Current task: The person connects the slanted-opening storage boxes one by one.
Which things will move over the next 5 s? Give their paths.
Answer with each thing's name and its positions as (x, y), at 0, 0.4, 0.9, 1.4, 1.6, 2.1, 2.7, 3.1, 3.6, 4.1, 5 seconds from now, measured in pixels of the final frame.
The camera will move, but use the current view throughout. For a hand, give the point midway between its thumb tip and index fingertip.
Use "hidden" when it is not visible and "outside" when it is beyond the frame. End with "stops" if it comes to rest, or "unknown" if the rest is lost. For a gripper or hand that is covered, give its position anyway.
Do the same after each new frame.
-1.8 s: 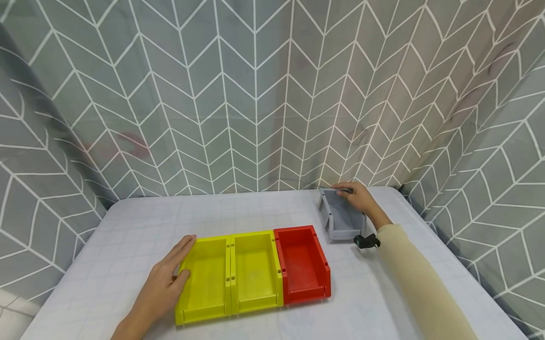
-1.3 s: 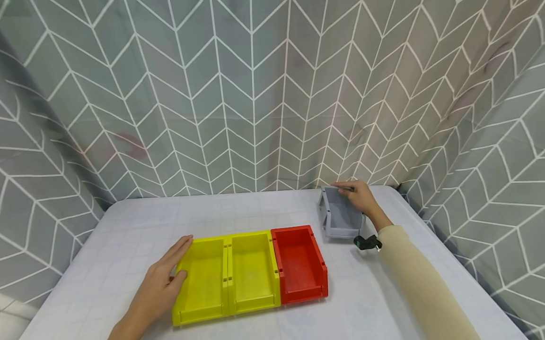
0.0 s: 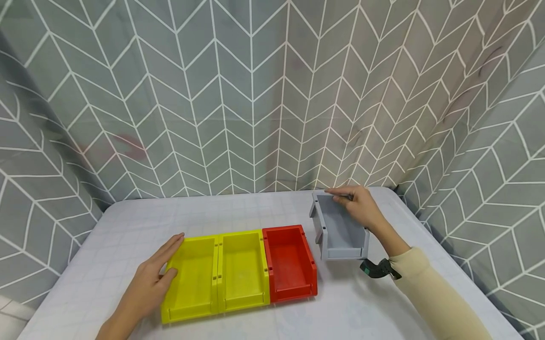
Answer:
gray plastic storage bin: (341, 228) (340, 237) (338, 244) (337, 248) stops
right hand: (330, 196) (327, 203) (324, 210) (323, 214) (322, 215) (322, 216) (307, 231) (304, 230) (308, 226) stops

